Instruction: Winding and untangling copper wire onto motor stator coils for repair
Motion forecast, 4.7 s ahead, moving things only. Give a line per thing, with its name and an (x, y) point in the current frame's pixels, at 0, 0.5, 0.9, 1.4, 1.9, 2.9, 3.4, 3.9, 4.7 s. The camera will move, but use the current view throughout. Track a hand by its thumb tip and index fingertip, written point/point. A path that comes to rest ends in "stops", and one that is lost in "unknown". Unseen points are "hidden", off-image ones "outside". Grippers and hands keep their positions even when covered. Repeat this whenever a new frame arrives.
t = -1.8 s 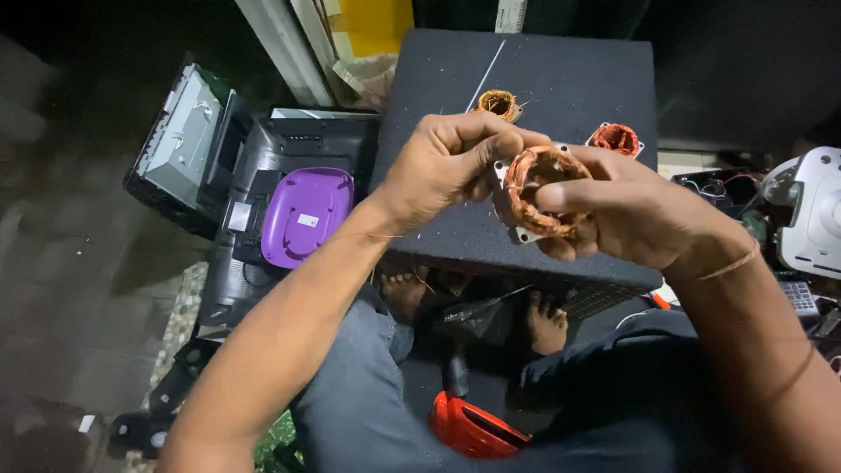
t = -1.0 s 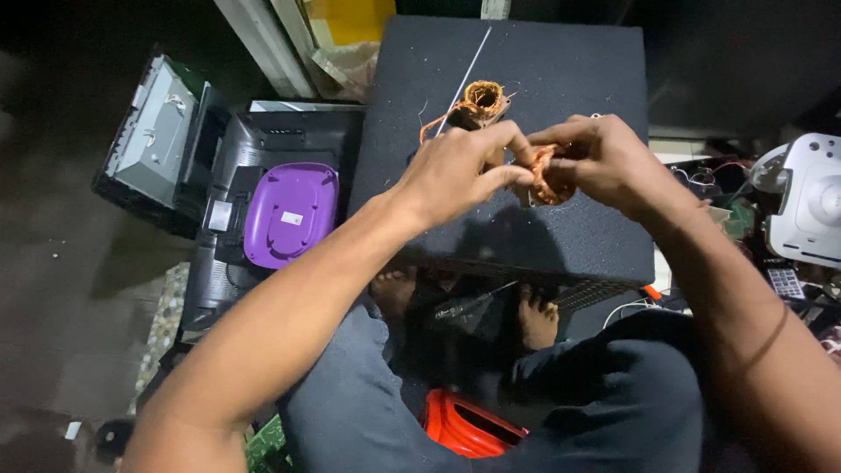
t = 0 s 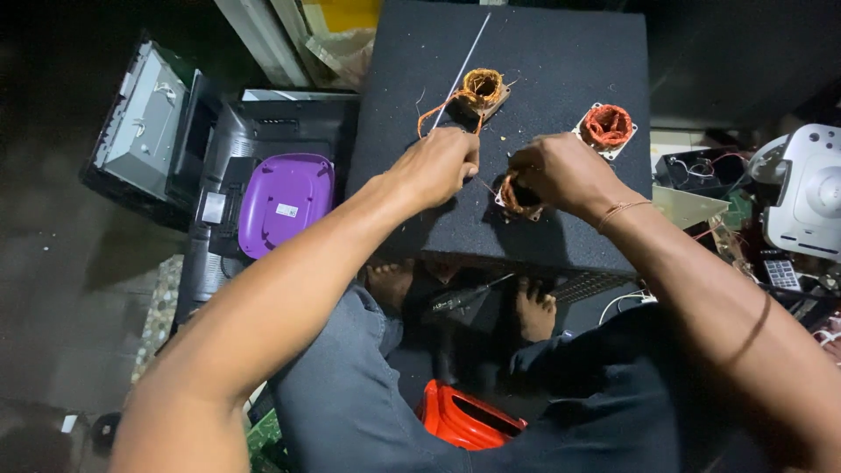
copper-wound motor stator: (522, 194) (518, 206) (520, 213) (515, 200) (523, 199) (509, 202) (511, 199) (516, 195) (518, 203)
left hand: (473, 174)/(469, 174) (474, 181)/(465, 181) (468, 173)/(459, 173) (472, 188)/(461, 186) (474, 193)/(458, 192) (460, 136)/(460, 176) (487, 214)/(500, 188) (490, 141)/(506, 146) (477, 133)/(482, 123)
right hand: (519, 177)/(514, 172) (510, 199)/(490, 206) (514, 179)/(519, 179) (531, 220)/(529, 215) (547, 209)/(531, 201) (502, 197)/(505, 210) (492, 197)/(502, 198) (505, 197)/(494, 201) (491, 186)/(485, 186)

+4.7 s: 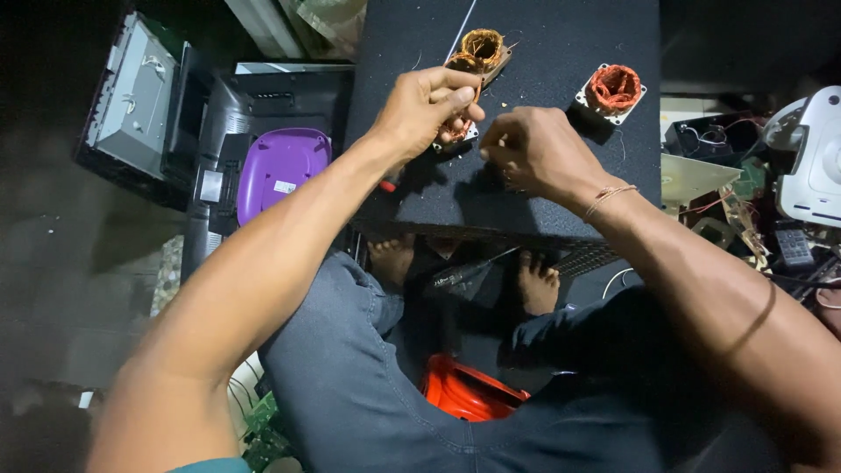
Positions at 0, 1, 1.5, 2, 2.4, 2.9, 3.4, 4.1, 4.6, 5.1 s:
left hand: (473, 95)/(479, 84) (461, 118)/(471, 107) (477, 100)/(477, 108) (477, 102)/(479, 111) (477, 99)/(483, 101) (478, 97)/(480, 102) (481, 96)/(486, 99) (479, 104)/(474, 108) (464, 103)/(469, 104) (476, 97)/(479, 107)
right hand: (488, 152)/(483, 152) (472, 126)/(481, 130) (480, 123)/(486, 121) (505, 72)/(479, 33) (501, 72)/(502, 73) (485, 84)/(485, 89) (481, 82)/(486, 88) (477, 86)/(481, 91) (489, 93)/(478, 92) (477, 79)/(488, 87)

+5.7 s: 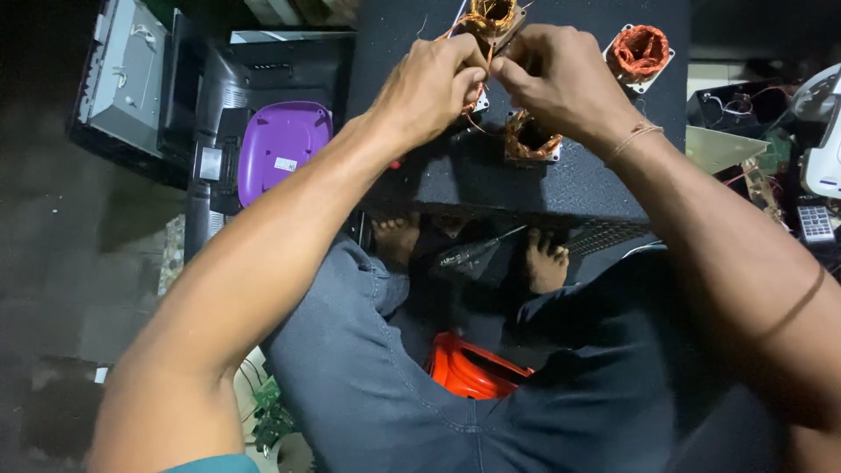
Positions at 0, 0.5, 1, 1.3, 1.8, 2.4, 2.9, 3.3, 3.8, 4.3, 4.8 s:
copper-wound motor stator: (532, 138) (533, 132) (534, 129) (534, 132) (540, 118) (594, 70) (603, 12) outside outside outside outside
left hand: (484, 67)/(484, 79) (454, 4)/(463, 16) outside (75, 96)/(43, 71) (226, 190)/(179, 183) (626, 65)/outside outside/(594, 16) outside/(589, 7) outside outside/(576, 16) outside/(555, 22)
right hand: (497, 59)/(512, 78) (529, 177)/(522, 100) (525, 164)/(529, 93) (524, 162)/(526, 98) (526, 148)/(539, 79) (555, 102)/(566, 34) (587, 15)/outside outside outside outside outside

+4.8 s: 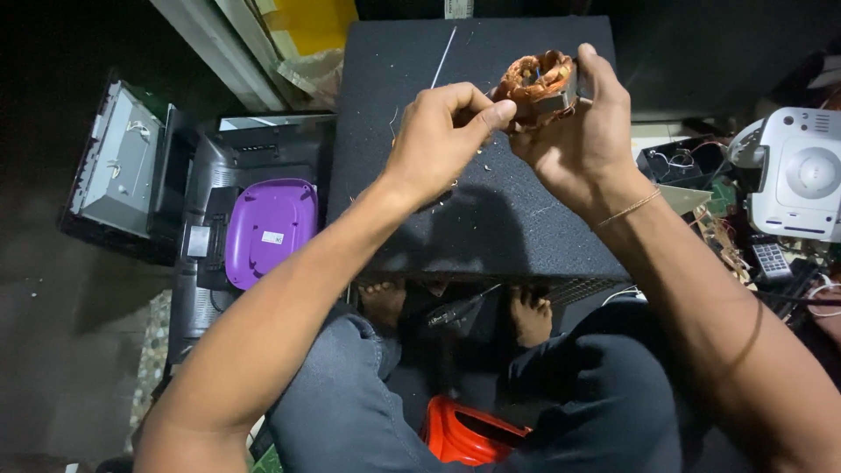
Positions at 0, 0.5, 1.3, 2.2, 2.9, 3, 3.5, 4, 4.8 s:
copper-wound motor stator: (539, 91) (552, 100) (550, 116) (549, 135) (552, 171) (556, 178) (566, 196) (578, 161) (605, 99)
long screwdriver with red and black handle: (431, 89) (431, 89) (431, 89) (398, 100) (386, 120) (382, 119) (366, 122) stops
left hand: (511, 108)/(498, 129) (521, 131)/(500, 132) (504, 116)/(495, 117) (504, 134)/(515, 98) (503, 180)/(541, 129) (510, 189)/(547, 136) (529, 204)/(566, 152) (523, 143)/(552, 125) (525, 270)/(542, 296)
right hand: (585, 45)/(523, 73) (573, 49)/(543, 69) (568, 57)/(518, 101) (563, 55)/(506, 145) (568, 61)/(524, 200) (562, 71)/(512, 202) (560, 85)/(530, 220) (578, 82)/(490, 125) (612, 45)/(563, 65)

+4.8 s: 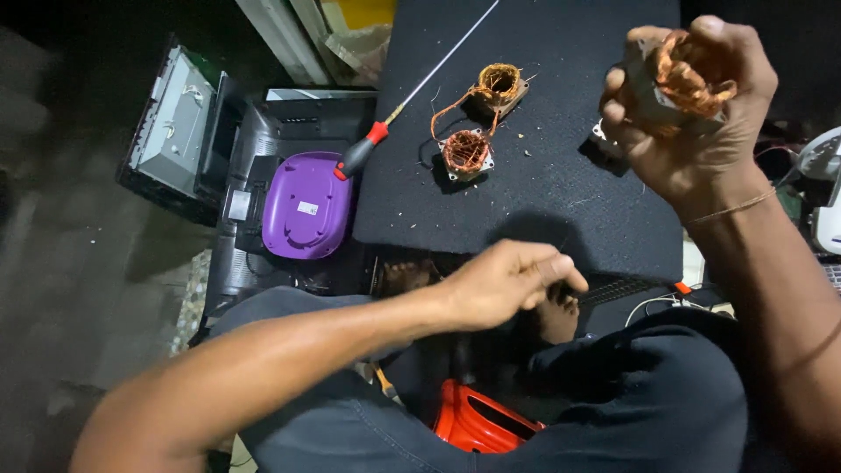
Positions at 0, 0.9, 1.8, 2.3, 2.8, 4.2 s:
copper-wound motor stator: (681, 81) (591, 137) (618, 109) (607, 130) (594, 152) (553, 125)
left hand: (566, 260)/(580, 289) (547, 255)/(526, 188) (577, 169)/(569, 198) (559, 153)/(542, 179) (551, 164)/(537, 136) (522, 110)/(536, 106)
right hand: (698, 21)/(638, 43) (602, 75)/(548, 102) (637, 59)/(606, 84) (612, 74)/(564, 114) (617, 59)/(543, 133) (564, 105)/(542, 121)

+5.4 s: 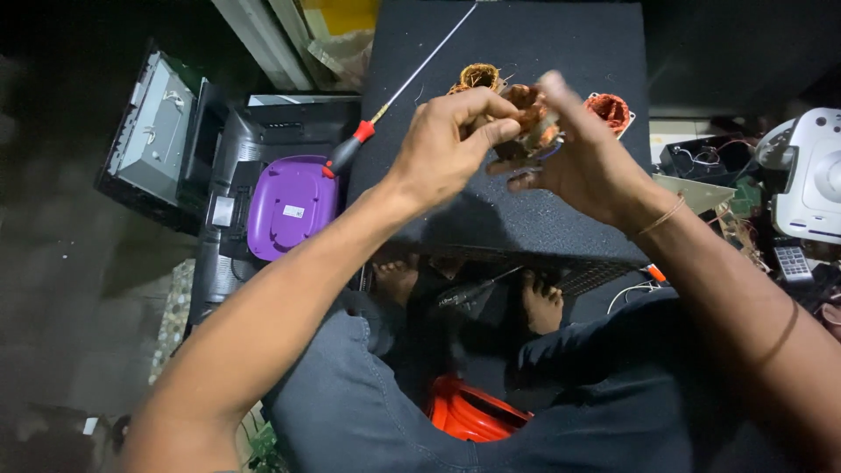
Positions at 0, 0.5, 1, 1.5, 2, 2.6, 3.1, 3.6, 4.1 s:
copper-wound motor stator: (526, 124) (528, 106) (539, 105) (528, 116) (492, 155) (498, 175) (506, 173) (514, 169) (511, 183)
left hand: (515, 125)/(519, 127) (505, 107)/(514, 82) (500, 113)/(505, 89) (515, 122)/(529, 121) (486, 141)/(494, 151) (492, 166)/(496, 166) (493, 170)/(499, 168) (510, 168)/(512, 168) (509, 173)/(509, 177)
right hand: (549, 86)/(488, 109) (531, 95)/(509, 104) (569, 76)/(504, 114) (550, 73)/(503, 139) (491, 143)/(490, 126) (506, 153)/(501, 148) (526, 147)/(512, 146) (512, 169)/(526, 145) (512, 165)/(519, 158)

